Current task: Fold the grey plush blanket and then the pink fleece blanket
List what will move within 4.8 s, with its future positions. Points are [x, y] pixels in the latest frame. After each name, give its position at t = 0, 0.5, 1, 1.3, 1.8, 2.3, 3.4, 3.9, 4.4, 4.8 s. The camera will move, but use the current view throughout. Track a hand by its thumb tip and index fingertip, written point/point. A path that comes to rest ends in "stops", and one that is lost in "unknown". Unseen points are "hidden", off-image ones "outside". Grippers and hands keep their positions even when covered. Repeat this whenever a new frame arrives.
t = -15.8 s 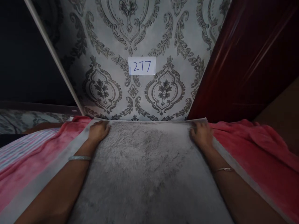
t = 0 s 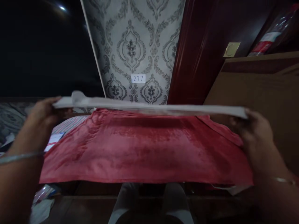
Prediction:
grey plush blanket: [150, 110] [147, 140] [147, 141] [143, 137] stops
right hand: [241, 114]/[246, 111] [214, 161]/[218, 163] [218, 158]/[220, 161] [174, 145]/[171, 142] [177, 126]/[175, 124] [165, 120]/[163, 119] [166, 127]/[165, 120] [187, 147]/[186, 140] [183, 152]/[186, 143] [179, 145]/[177, 137]

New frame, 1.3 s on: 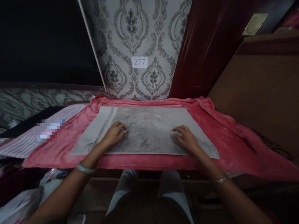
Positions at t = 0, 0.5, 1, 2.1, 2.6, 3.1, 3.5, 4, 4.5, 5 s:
left hand: [124, 131]/[125, 130] [123, 113]/[124, 111] [127, 108]/[127, 109] [137, 111]/[137, 107] [152, 127]/[154, 119] [161, 145]/[167, 137] [169, 156]/[174, 145] [140, 144]/[140, 133] [117, 143]/[112, 134] [115, 139]/[108, 131]
right hand: [175, 135]/[172, 131] [179, 115]/[177, 113] [166, 110]/[165, 108] [167, 116]/[167, 109] [187, 137]/[187, 129] [183, 142]/[186, 133] [179, 134]/[178, 127] [174, 137]/[173, 129] stops

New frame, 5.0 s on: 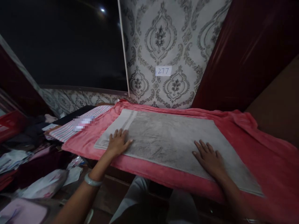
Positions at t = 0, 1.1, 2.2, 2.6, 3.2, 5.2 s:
left hand: [132, 140]/[127, 131] [134, 113]/[135, 110] [137, 115]/[138, 113] [152, 124]/[152, 118] [153, 126]/[153, 121] [103, 136]/[100, 134]
right hand: [194, 151]/[194, 143] [154, 123]/[154, 119] [214, 127]/[220, 124] [151, 129]/[152, 124] [215, 144]/[219, 139] [201, 162]/[200, 154]

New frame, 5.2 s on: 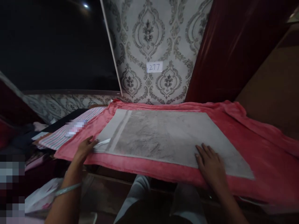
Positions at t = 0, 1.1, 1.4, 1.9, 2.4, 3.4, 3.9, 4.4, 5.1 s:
grey plush blanket: [161, 134] [176, 135] [182, 136] [177, 136] [175, 135] [178, 137] stops
right hand: [198, 154]/[196, 147] [197, 153]/[195, 145] [197, 152]/[194, 145] [183, 133]/[181, 129] [164, 115]/[164, 110] [174, 121]/[172, 113] [176, 121]/[173, 114] [155, 114]/[155, 108] [146, 117]/[145, 112]

